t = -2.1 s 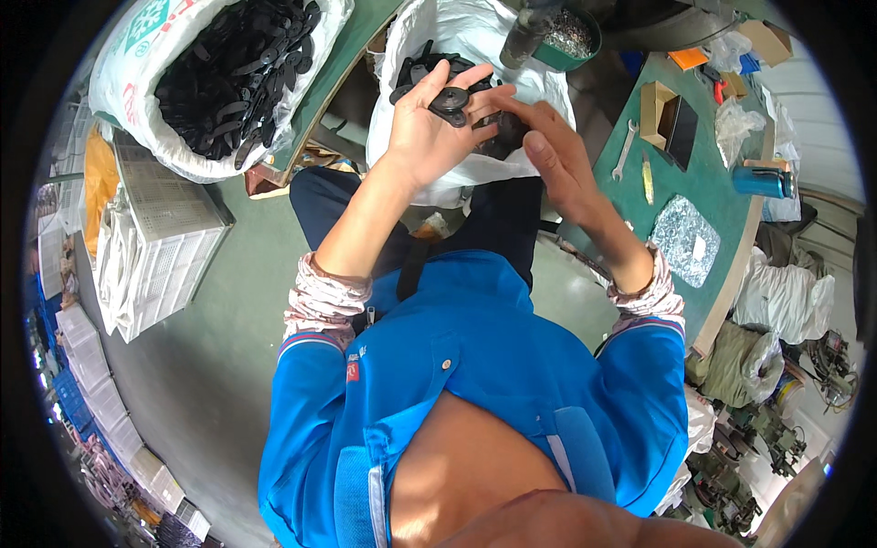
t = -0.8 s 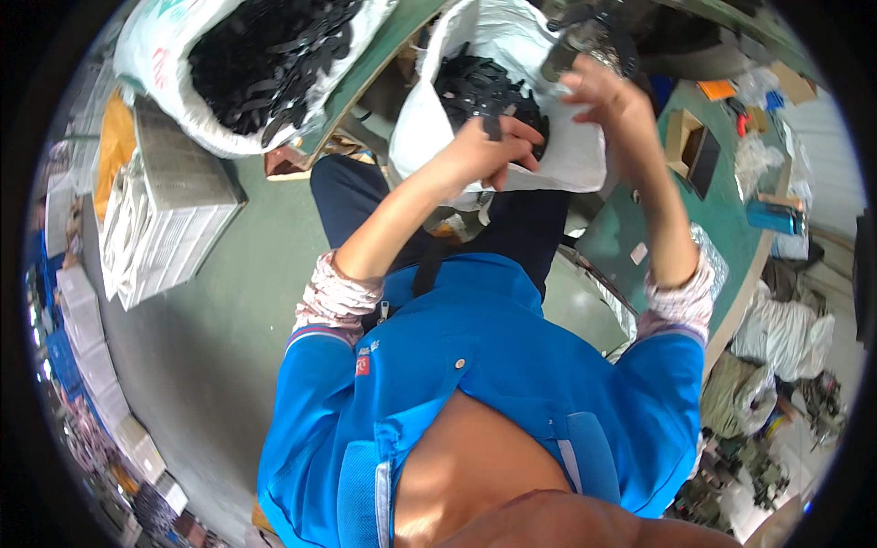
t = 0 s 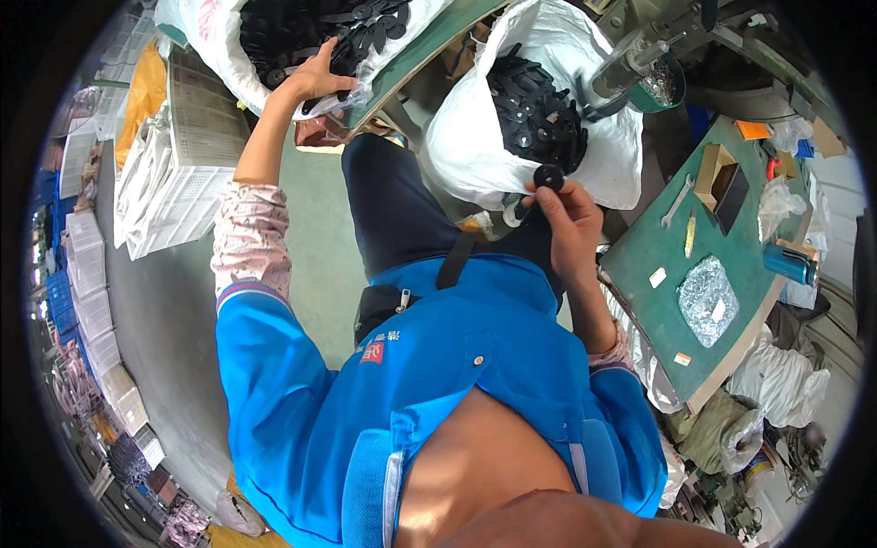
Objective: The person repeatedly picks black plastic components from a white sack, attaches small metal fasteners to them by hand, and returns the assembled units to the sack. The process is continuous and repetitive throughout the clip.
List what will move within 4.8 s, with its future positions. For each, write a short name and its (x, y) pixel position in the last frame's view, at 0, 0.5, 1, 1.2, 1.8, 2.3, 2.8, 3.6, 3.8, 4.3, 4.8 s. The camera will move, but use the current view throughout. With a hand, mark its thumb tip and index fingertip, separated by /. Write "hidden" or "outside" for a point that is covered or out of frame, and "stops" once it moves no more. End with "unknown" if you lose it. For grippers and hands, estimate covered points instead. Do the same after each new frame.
black plastic part with round end: (548, 179) (533, 192) (542, 190) (557, 172) (622, 136) (696, 97) hidden hidden hidden hidden hidden
bunch of black plastic parts: hidden (339, 62) (304, 37) (323, 29) (580, 169) (541, 86) (546, 79) (589, 138) (590, 146) (573, 113) (576, 111)
black plastic part with round end: hidden hidden hidden hidden hidden hidden hidden hidden (632, 114) (692, 80) (618, 47)
left hand: (345, 86)/(339, 37) (340, 86)/(347, 52) (320, 54)/(318, 44) (333, 49)/(340, 38) (560, 191)/(603, 170) (547, 114)/(552, 90) (558, 99)/(555, 74) (578, 168)/(588, 153) (579, 169)/(590, 156) (572, 128)/(576, 99) (579, 125)/(574, 106)
right hand: (542, 196)/(538, 189) (531, 204)/(524, 199) (545, 202)/(536, 192) (566, 177)/(555, 168) (634, 131)/(594, 105) (699, 35)/(687, 29) (603, 107)/(597, 92) (611, 116)/(607, 92) (618, 116)/(612, 96) (681, 22)/(671, 27) (605, 156)/(601, 124)

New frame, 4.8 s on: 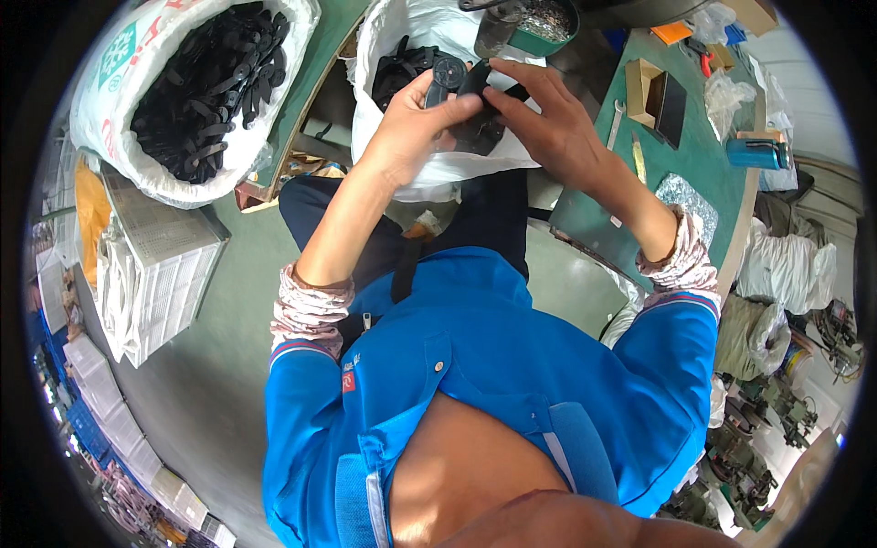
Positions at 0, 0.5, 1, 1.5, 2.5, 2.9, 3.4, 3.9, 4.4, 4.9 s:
bunch of black plastic parts: (463, 85) (457, 131) hidden hidden hidden hidden hidden hidden hidden hidden
black plastic part with round end: hidden hidden (575, 5) outside hidden hidden hidden hidden hidden hidden
black plastic part with round end: hidden hidden (463, 102) (498, 113) (508, 173) (497, 178) (497, 181) (495, 182) (491, 181) (498, 158)
bunch of black plastic parts: hidden hidden hidden hidden hidden hidden (282, 72) (297, 60) (313, 100) (326, 138)
left hand: (470, 97)/(463, 81) (468, 89)/(483, 96) (459, 93)/(480, 91) (488, 135)/(499, 123) (275, 91)/(251, 63) (278, 94)/(256, 65) (291, 93)/(276, 65) (300, 84)/(291, 54) (311, 122)/(312, 89) (349, 154)/(358, 102)
right hand: (511, 117)/(491, 88) (510, 127)/(476, 97) outside (512, 107)/(494, 107) (521, 160)/(501, 159) (508, 166)/(489, 166) (508, 169)/(488, 169) (507, 170)/(487, 171) (501, 169)/(482, 172) (515, 137)/(477, 130)

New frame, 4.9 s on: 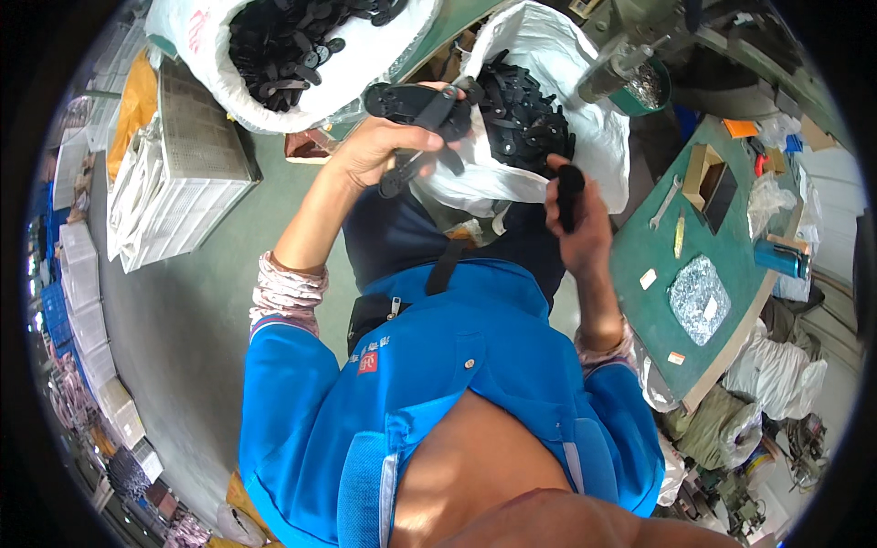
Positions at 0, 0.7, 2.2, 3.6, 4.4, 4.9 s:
black plastic part with round end: (569, 193) (599, 176) hidden hidden hidden hidden
bunch of black plastic parts: (422, 116) (518, 151) (520, 129) (539, 140) (546, 138) (552, 131)
left hand: (442, 140)/(461, 95) (495, 180)/(548, 124) (505, 137)/(556, 110) (563, 146)/(580, 127) (562, 138)/(573, 122) (568, 130)/(576, 108)
right hand: (591, 180)/(557, 162) (609, 183)/(608, 132) (612, 142)/(607, 109) (678, 32)/(665, 23) (605, 155)/(596, 132) (622, 118)/(610, 103)

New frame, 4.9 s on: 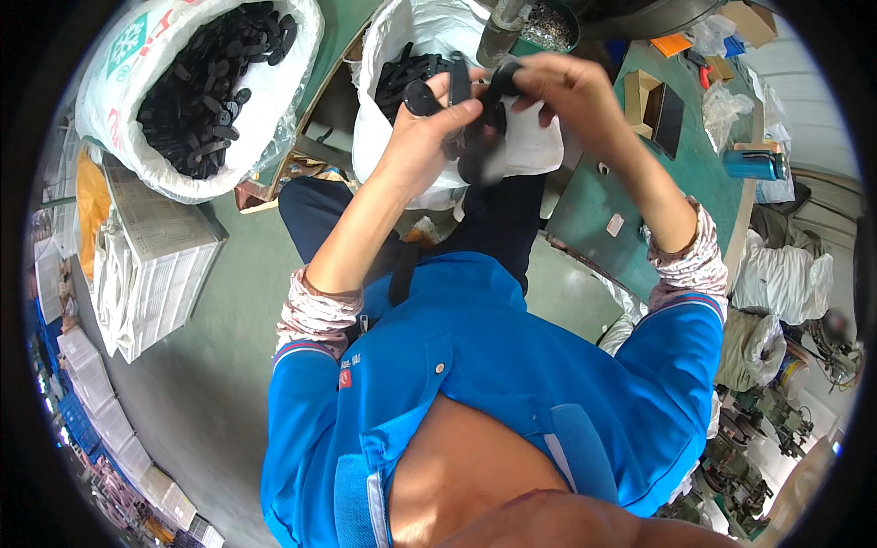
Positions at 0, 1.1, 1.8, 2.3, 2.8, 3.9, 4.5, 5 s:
bunch of black plastic parts: (458, 110) (451, 103) (448, 122) (457, 116) (480, 108) hidden hidden hidden
black plastic part with round end: hidden (492, 168) (561, 53) hidden hidden hidden hidden hidden
left hand: (472, 103)/(477, 78) (434, 65)/(461, 64) (458, 85)/(471, 68) (452, 79)/(463, 64) (477, 120)/(473, 79) (432, 68)/(434, 51) (205, 116)/(171, 125) (165, 123)/(152, 155)
right hand: (522, 71)/(509, 61) (501, 162)/(486, 143) outside (496, 86)/(490, 54) (508, 96)/(491, 66) (572, 2)/outside (471, 163)/(462, 150) (432, 201)/(420, 190)

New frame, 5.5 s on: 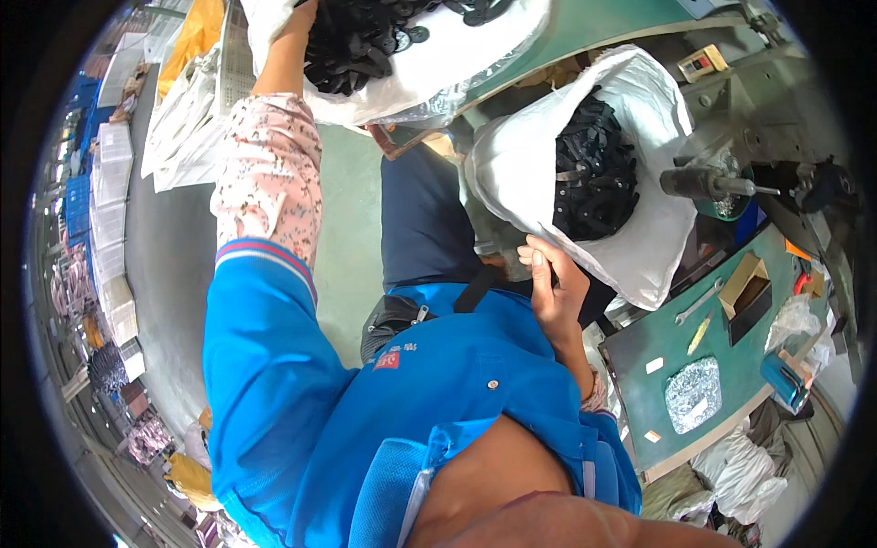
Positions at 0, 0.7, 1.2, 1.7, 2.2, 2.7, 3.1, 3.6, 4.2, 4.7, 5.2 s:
bunch of black plastic parts: hidden hidden hidden outside (479, 60) (595, 166) (604, 217) (604, 203) (600, 209) (598, 206) (604, 228)
black plastic part with round end: hidden hidden hidden hidden hidden hidden (667, 226) (762, 219) hidden hidden hidden
left hand: (304, 4)/(283, 6) (373, 13)/outside (405, 47)/(436, 17) outside (465, 38)/(462, 14) (615, 142)/(628, 127) (633, 191)/(648, 182) (625, 187)/(640, 167) (626, 206)/(646, 179) (622, 207)/(634, 176) (630, 220)/(647, 201)
right hand: (536, 256)/(531, 240) (545, 257)/(541, 241) (544, 287)/(546, 275) (544, 293)/(548, 279) (551, 192)/(562, 170) (717, 278)/(732, 276) (654, 277)/(653, 262) (789, 162)/(773, 150) (729, 176)/(720, 152) (697, 231)/(681, 200) (657, 236)/(640, 204)

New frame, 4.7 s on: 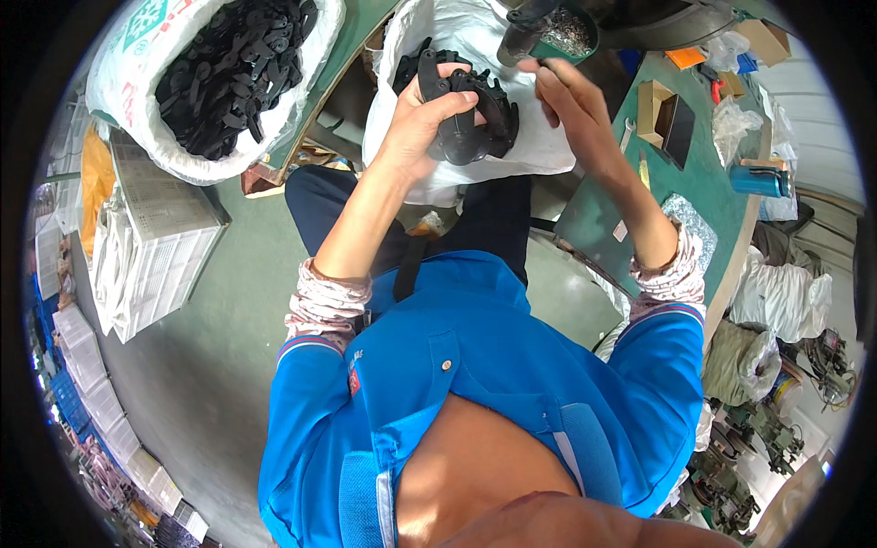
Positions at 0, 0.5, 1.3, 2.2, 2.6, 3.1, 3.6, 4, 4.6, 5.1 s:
bunch of black plastic parts: (455, 112) (465, 120) (446, 96) (454, 118) (456, 138) (463, 115) (468, 119) (464, 132) hidden hidden
black plastic part with round end: hidden (513, 109) (592, 21) hidden hidden hidden hidden hidden hidden hidden
black plastic part with round end: hidden hidden hidden hidden hidden (594, 22) (512, 7) hidden hidden hidden
black plastic part with round end: hidden hidden hidden hidden hidden hidden (494, 99) (493, 136) (585, 25) outside
left hand: (474, 98)/(472, 72) (477, 96)/(488, 77) (440, 74)/(439, 50) (452, 69)/(470, 78) (474, 79)/(489, 97) (447, 71)/(466, 63) (471, 82)/(474, 62) (467, 91)/(484, 81) (459, 91)/(481, 82) (461, 81)/(478, 73)
right hand: (546, 69)/(519, 60) (517, 98)/(489, 87) outside (519, 146)/(488, 125) (522, 150)/(471, 134) outside (499, 101)/(503, 89) (526, 130)/(498, 104) outside (473, 157)/(470, 149)

